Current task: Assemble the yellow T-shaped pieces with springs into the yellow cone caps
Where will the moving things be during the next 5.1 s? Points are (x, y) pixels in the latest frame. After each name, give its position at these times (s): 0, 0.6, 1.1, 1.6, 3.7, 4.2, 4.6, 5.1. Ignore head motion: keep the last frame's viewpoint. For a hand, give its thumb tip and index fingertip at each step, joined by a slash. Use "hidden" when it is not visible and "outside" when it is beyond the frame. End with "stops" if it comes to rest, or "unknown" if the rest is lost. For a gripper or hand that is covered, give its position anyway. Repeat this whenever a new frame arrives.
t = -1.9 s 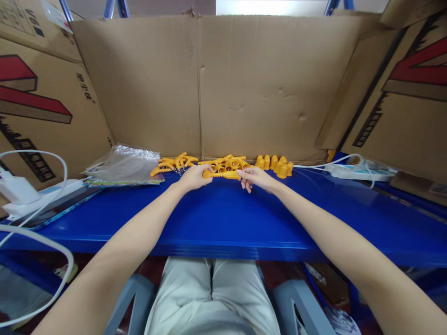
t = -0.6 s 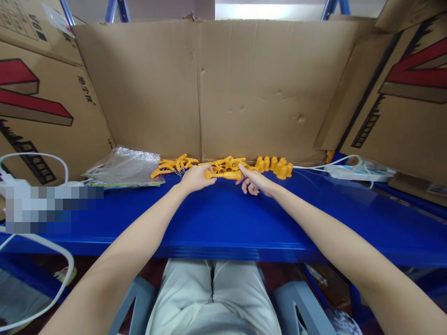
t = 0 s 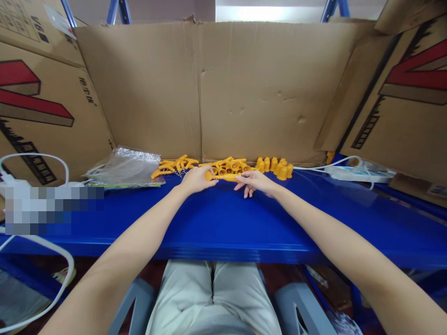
yellow T-shaped piece with spring: (212, 176) (212, 175) (229, 148) (224, 158) hidden hidden hidden hidden
yellow cone cap: (231, 178) (235, 175) (241, 149) hidden hidden hidden hidden hidden
left hand: (217, 181)/(212, 174) (220, 181)/(214, 171) (216, 181)/(217, 181) (217, 182)/(218, 183) (219, 184)/(219, 186) (194, 169)/(197, 169) unknown
right hand: (233, 177)/(235, 181) (236, 167)/(234, 176) (235, 151)/(237, 143) (226, 169)/(223, 158) (269, 174)/(267, 172) stops

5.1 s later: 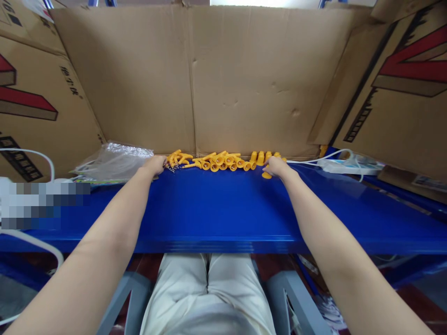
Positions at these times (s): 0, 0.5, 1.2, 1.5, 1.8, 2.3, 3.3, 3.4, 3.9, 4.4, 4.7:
yellow T-shaped piece with spring: hidden hidden (185, 178) (186, 177) (190, 177) (199, 174) stops
yellow cone cap: (267, 175) (267, 175) (263, 175) (262, 173) (260, 167) (227, 170) (231, 171) (228, 172) (223, 173) (224, 172) (225, 169)
left hand: (161, 169)/(166, 166) (172, 153)/(178, 147) (188, 179)/(198, 174) (183, 183)/(185, 178) (184, 182)/(186, 179) (199, 177)/(201, 172) (199, 177)/(200, 171) (201, 177)/(202, 172) (201, 178)/(202, 176) (202, 177)/(203, 173) (202, 176)/(203, 172)
right hand: (264, 169)/(264, 168) (263, 170)/(264, 168) (257, 176)/(263, 163) (258, 176)/(260, 168) (259, 173)/(258, 165) (229, 175)/(224, 168) (234, 175)/(229, 169) (230, 176)/(225, 170) (225, 180)/(224, 169) (226, 160)/(231, 179) (223, 170)/(228, 170)

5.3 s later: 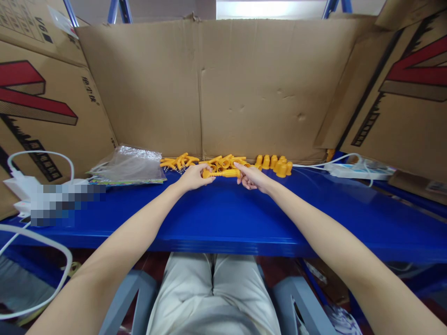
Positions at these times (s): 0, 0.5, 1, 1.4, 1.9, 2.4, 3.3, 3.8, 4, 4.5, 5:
right hand: (233, 160)/(238, 180) (229, 176)/(228, 166) (230, 173)/(228, 170) (231, 170)/(229, 175) (231, 172)/(228, 170) (232, 170)/(232, 175) (233, 163)/(233, 173) stops

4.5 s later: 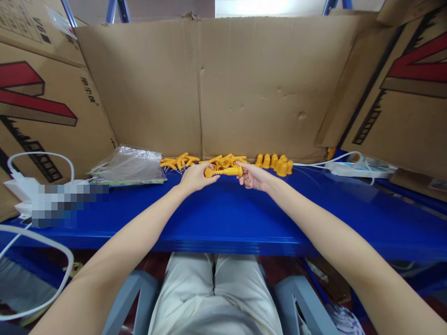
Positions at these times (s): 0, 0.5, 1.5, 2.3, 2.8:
yellow T-shaped piece with spring: (212, 172) (212, 171) (226, 146) (226, 155) (226, 155)
yellow cone cap: (234, 170) (234, 171) (230, 151) (230, 160) (230, 160)
left hand: (218, 176)/(212, 170) (218, 175)/(214, 166) (215, 189)/(212, 167) stops
right hand: (236, 162)/(236, 174) (236, 162)/(235, 173) (229, 152)/(228, 147) (252, 159)/(252, 153) (280, 166)/(278, 163)

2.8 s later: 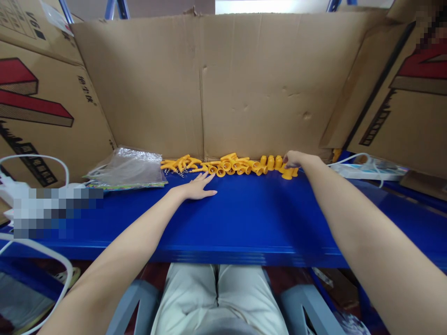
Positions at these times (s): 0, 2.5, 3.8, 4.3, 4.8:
yellow T-shaped piece with spring: hidden (193, 163) (199, 148) (205, 154) (213, 172)
yellow cone cap: hidden hidden (271, 172) (271, 171) (244, 173)
left hand: (218, 193)/(215, 174) (200, 177)/(206, 171) (201, 151)/(200, 145) (211, 154)/(211, 144) (210, 167)/(216, 163)

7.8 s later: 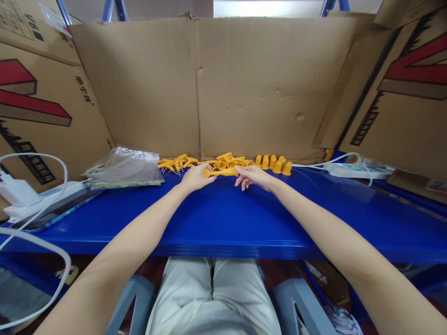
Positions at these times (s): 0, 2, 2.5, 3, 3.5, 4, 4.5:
yellow T-shaped piece with spring: (210, 173) (219, 153) stops
yellow cone cap: (231, 172) (223, 161) stops
left hand: (215, 177)/(211, 172) (218, 182)/(219, 183) stops
right hand: (232, 167)/(236, 177) (218, 158)/(217, 158) unknown

